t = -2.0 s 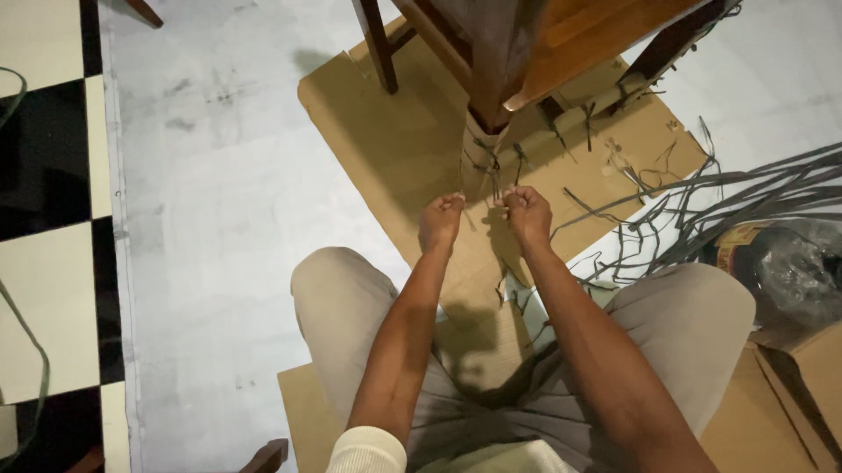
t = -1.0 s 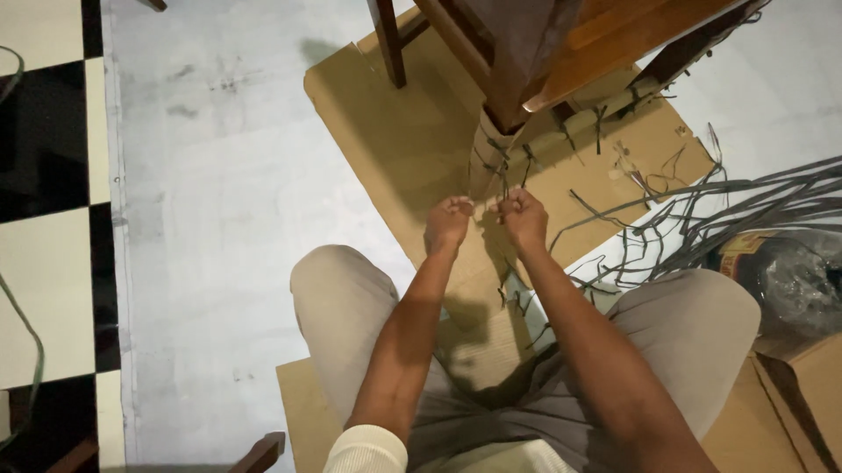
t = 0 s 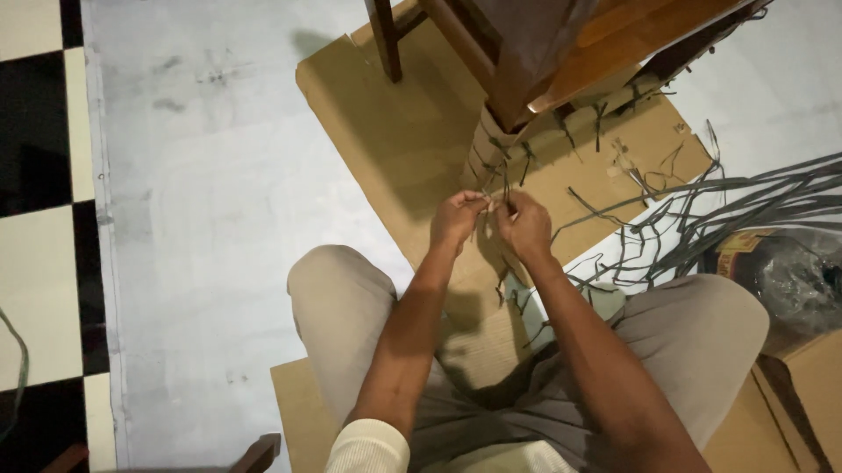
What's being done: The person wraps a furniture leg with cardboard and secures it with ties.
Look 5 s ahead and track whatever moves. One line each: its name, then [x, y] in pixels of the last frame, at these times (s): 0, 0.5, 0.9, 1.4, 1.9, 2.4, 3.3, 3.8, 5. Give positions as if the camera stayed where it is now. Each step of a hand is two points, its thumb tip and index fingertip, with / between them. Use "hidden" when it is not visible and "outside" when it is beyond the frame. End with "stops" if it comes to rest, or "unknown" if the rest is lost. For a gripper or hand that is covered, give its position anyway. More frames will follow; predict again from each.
left hand: [486, 199]/[487, 201] [483, 205]/[487, 205] [470, 199]/[469, 198] [475, 181]/[474, 179] [475, 186]/[479, 188] [479, 192]/[476, 188] [466, 174]/[472, 164] [474, 189]/[476, 176] [470, 192]/[473, 184]
right hand: [497, 207]/[498, 203] [493, 190]/[499, 187] [494, 194]/[485, 181] [490, 188]/[489, 180] [488, 187]/[494, 183] [489, 196]/[484, 184] [507, 177]/[512, 173] [508, 182]/[508, 178] [502, 186]/[495, 186]

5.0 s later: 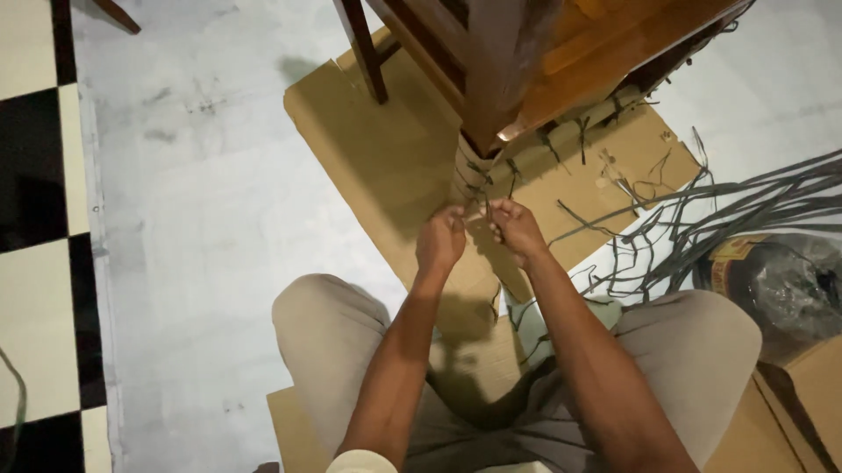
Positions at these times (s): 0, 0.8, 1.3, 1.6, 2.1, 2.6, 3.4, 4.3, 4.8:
left hand: [458, 219]/[461, 210] [453, 202]/[456, 202] [463, 206]/[460, 204] [463, 205]/[461, 204] [461, 205]/[458, 204] [459, 200]/[460, 198] [458, 204]/[457, 202] [452, 201]/[448, 195] [483, 236]/[474, 232]
right hand: [490, 210]/[483, 210] [475, 214]/[474, 206] [476, 214]/[477, 206] [475, 207]/[480, 207] [471, 213]/[473, 206] [474, 211]/[476, 207] [471, 212]/[472, 208] [476, 223]/[480, 225] [496, 257]/[494, 255]

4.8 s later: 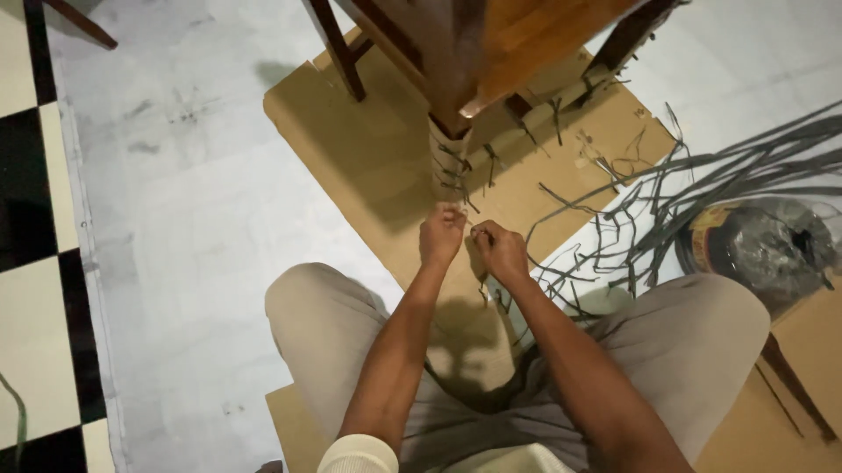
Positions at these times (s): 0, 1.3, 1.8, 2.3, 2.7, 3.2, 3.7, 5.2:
long black plastic tie strand: [568, 206] [592, 215] [589, 210] [605, 219] [589, 223] [579, 221] [575, 228] [562, 210]
small thin cutter blade: hidden [501, 275] [505, 276] [488, 259] [472, 243] hidden hidden hidden
left hand: [465, 212]/[456, 210] [539, 304]/[534, 298] [532, 305]/[527, 302] [533, 269]/[533, 264] [526, 247]/[527, 253] [471, 227]/[474, 230] [447, 229]/[450, 238] [449, 216]/[438, 206]
right hand: [479, 231]/[477, 229] [568, 305]/[568, 296] [559, 297]/[565, 281] [574, 254]/[575, 249] [537, 272]/[536, 270] [528, 286]/[530, 276] [479, 255]/[479, 261] [482, 212]/[481, 206]

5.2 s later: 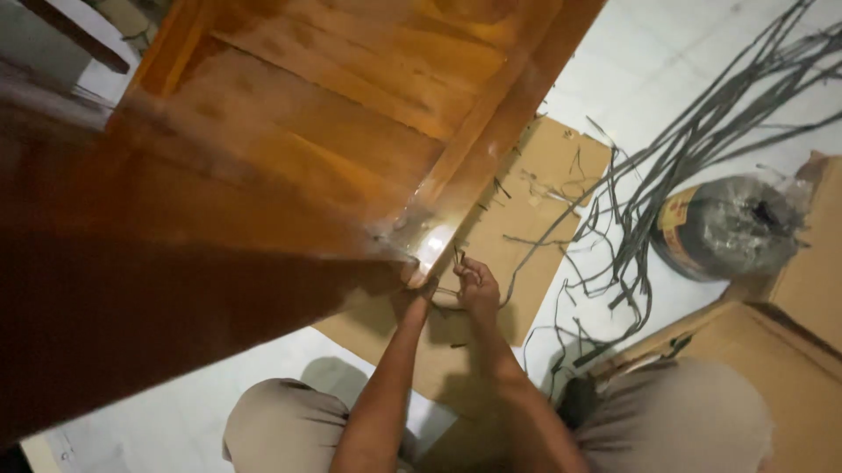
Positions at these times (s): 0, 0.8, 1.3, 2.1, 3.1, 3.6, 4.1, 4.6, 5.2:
long black plastic tie strand: [542, 240] [530, 250] [553, 230] [584, 238] [587, 255] [592, 265] [583, 265] stops
left hand: [434, 277]/[419, 269] [437, 273]/[415, 255] [440, 269]/[409, 252] [412, 262]/[425, 250] [450, 265]/[459, 259] [446, 283]/[444, 282] [444, 306]/[444, 301] [470, 310]/[465, 311] [462, 310]/[462, 305]
right hand: [467, 269]/[463, 261] [478, 277]/[477, 272] [504, 269]/[497, 260] [506, 254]/[499, 251] [484, 290]/[483, 283] [507, 311]/[502, 316] [491, 313]/[486, 314] [487, 306]/[483, 309] [482, 317]/[479, 320]

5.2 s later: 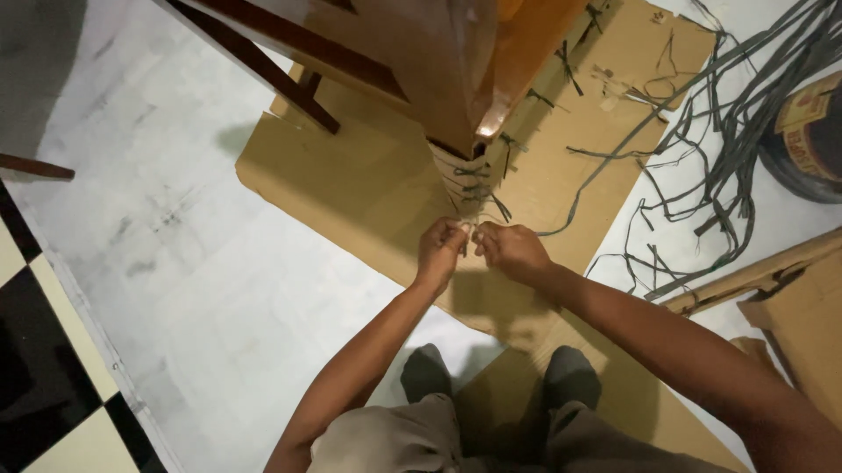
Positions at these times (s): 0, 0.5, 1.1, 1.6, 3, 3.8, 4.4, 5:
left hand: [464, 230]/[464, 226] [470, 221]/[465, 221] [474, 221]/[474, 220] [470, 224]/[466, 212] [460, 209]/[461, 207] [458, 214]/[453, 211] [435, 210]/[444, 199] [441, 212]/[454, 198]
right hand: [482, 234]/[480, 239] [477, 246]/[478, 242] [480, 213]/[486, 208] [475, 212]/[477, 206] [472, 207]/[479, 198] [478, 208]/[485, 204] [482, 214]/[480, 196] [490, 197]/[489, 178]

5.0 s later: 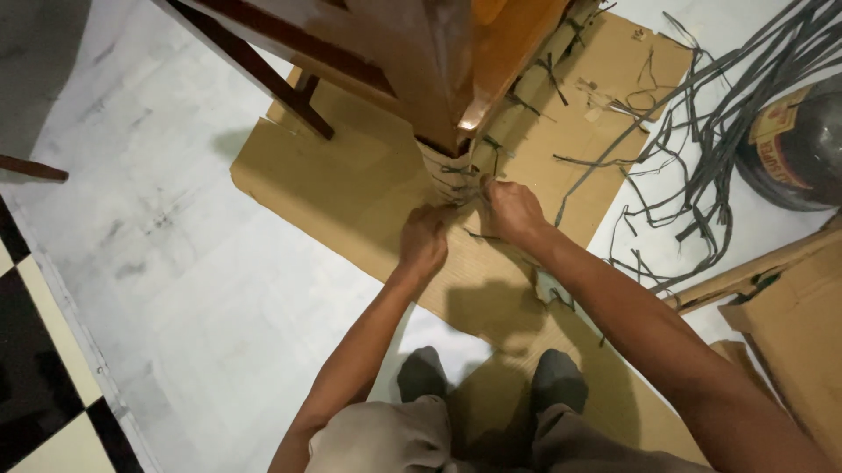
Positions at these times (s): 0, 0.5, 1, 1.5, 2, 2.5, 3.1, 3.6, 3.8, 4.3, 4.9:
left hand: [439, 223]/[452, 209] [434, 227]/[442, 214] [456, 232]/[456, 228] [459, 223]/[457, 221] [440, 210]/[453, 211] [459, 218]/[457, 217] [459, 217]/[455, 217] [456, 217]/[454, 210] [456, 220]/[452, 209] [449, 235]/[442, 203] [460, 220]/[456, 219]
right hand: [487, 209]/[486, 189] [482, 202]/[485, 193] [474, 216]/[471, 216] [465, 225]/[469, 220] [469, 220]/[467, 218] [472, 214]/[470, 218] [471, 220]/[471, 216] stops

